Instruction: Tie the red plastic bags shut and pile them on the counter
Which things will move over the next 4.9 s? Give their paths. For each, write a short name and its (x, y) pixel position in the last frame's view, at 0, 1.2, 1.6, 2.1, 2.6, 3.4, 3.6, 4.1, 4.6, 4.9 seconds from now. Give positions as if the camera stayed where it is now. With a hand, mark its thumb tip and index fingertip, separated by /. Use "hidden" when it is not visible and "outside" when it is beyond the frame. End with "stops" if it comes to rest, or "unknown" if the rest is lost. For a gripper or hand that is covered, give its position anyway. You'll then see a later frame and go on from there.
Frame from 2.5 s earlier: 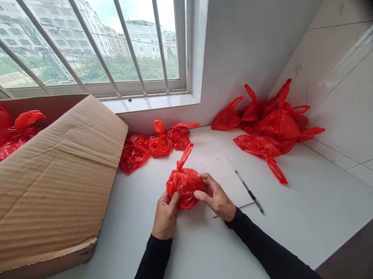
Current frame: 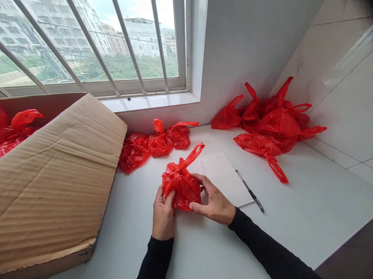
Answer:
knotted red plastic bag: (182, 186) (184, 184) (185, 184) (186, 185) (185, 184) (183, 186) (183, 189) (188, 190) (183, 191) (186, 188)
left hand: (177, 188)/(173, 181) (188, 197)/(177, 178) (189, 195)/(179, 179) (186, 193)/(183, 183) (186, 191)/(179, 181) (190, 194)/(183, 182) (186, 193)/(182, 185) (194, 198)/(187, 187) (186, 195)/(179, 190) (191, 199)/(182, 183)
right hand: (192, 206)/(191, 176) (197, 192)/(193, 176) (196, 190)/(193, 178) (196, 191)/(192, 176) (200, 188)/(195, 173) (199, 192)/(193, 189) (198, 199)/(193, 197) (201, 185)/(197, 184) (195, 195)/(192, 193) (198, 190)/(195, 189)

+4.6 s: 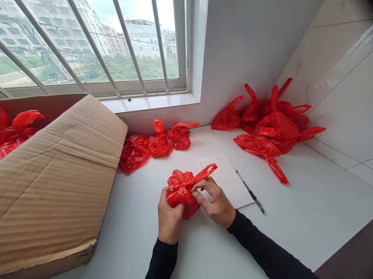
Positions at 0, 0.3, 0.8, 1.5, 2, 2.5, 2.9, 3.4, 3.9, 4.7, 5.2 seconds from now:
knotted red plastic bag: (183, 191) (187, 188) (185, 188) (189, 185) (187, 187) (182, 184) (184, 184) (186, 185) stops
left hand: (187, 196)/(179, 190) (191, 200)/(182, 183) (186, 197)/(179, 184) (190, 197)/(182, 183) (186, 192)/(181, 184) (183, 198)/(172, 174) (186, 198)/(175, 174) (186, 192)/(178, 176) (184, 188)/(180, 180) (185, 190)/(180, 179) (185, 191)/(181, 184)
right hand: (196, 195)/(192, 194) (198, 191)/(196, 189) (193, 204)/(188, 185) (201, 186)/(196, 178) (199, 189)/(193, 181) (195, 189)/(196, 172) (196, 188)/(191, 180) (196, 189)/(196, 182) (198, 186)/(197, 178) (198, 183)/(197, 180) (198, 186)/(197, 180)

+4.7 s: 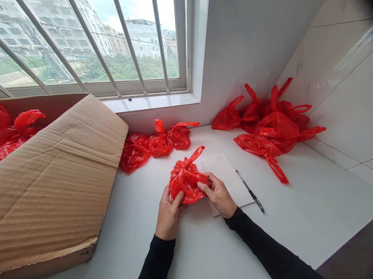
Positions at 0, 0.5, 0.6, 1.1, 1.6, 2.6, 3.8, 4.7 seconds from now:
right hand: (199, 182)/(197, 180) (198, 185)/(197, 180) (198, 186)/(197, 180) (195, 187)/(195, 184) (194, 195)/(189, 186) (195, 188)/(195, 179) (199, 184)/(196, 178) (196, 191)/(195, 185)

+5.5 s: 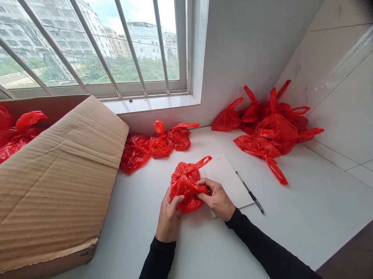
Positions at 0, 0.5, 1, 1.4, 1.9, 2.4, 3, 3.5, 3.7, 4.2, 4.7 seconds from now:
knotted red plastic bag: (188, 186) (188, 186) (184, 185) (193, 191) (160, 174) (137, 183) (132, 193) (129, 187) stops
knotted red plastic bag with long handle: (258, 147) (258, 147) (258, 147) (258, 147) (258, 147) (258, 147) (258, 147) (258, 147) (258, 147) (251, 142) (220, 144)
left hand: (185, 193)/(183, 182) (186, 192)/(181, 181) (180, 193)/(173, 181) (188, 201)/(184, 183) (158, 197)/(162, 183) (161, 200)/(163, 199) (154, 198)/(169, 190) (160, 194)/(164, 190) (165, 192)/(167, 179) (167, 191)/(170, 179) (172, 185)/(180, 175)
right hand: (197, 194)/(194, 191) (196, 193)/(200, 194) (204, 182)/(197, 184) (196, 185)/(196, 184) (156, 159)/(158, 159) (133, 185)/(135, 176) (130, 195)/(132, 182) (139, 183)/(136, 172) (179, 156)/(176, 152) (261, 154)/(261, 144) (233, 146)/(232, 141)

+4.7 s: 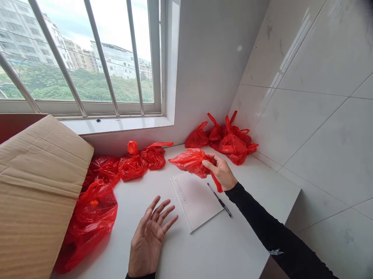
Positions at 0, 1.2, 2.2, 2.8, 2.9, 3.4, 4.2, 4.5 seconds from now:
knotted red plastic bag with long handle: (194, 162) (164, 227) (171, 238) (169, 237) (169, 236) (176, 235) (155, 213) (163, 202)
left hand: (148, 209)/(158, 196) (155, 210)/(159, 204) (169, 217)/(165, 207) (158, 211)/(163, 215) (161, 212)/(164, 214) (167, 219)/(165, 208) (139, 221)/(133, 207) (141, 220)/(145, 200)
right hand: (203, 162)/(202, 158) (177, 200)/(174, 202) (172, 210)/(171, 209) (174, 205)/(172, 209) (175, 205)/(172, 209) (175, 206)/(170, 203) (168, 227)/(162, 200) (180, 205)/(175, 192)

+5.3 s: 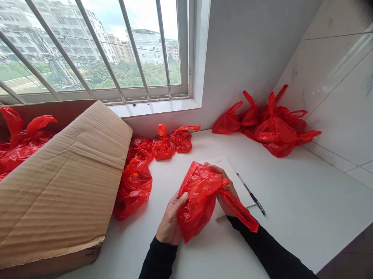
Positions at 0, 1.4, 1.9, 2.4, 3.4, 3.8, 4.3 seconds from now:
knotted red plastic bag with long handle: (199, 198) (192, 193) (193, 195) (196, 199) (191, 195) stops
left hand: (189, 194)/(191, 184) (179, 189)/(177, 184) (183, 192)/(180, 184) (189, 195)/(183, 183) (184, 193)/(180, 185) (184, 194)/(173, 180) (175, 188)/(178, 180)
right hand: (212, 182)/(210, 171) (204, 184)/(200, 178) (202, 191)/(196, 184) (206, 186)/(197, 181) (200, 188)/(196, 179) (199, 189)/(198, 177) (201, 186)/(198, 181)

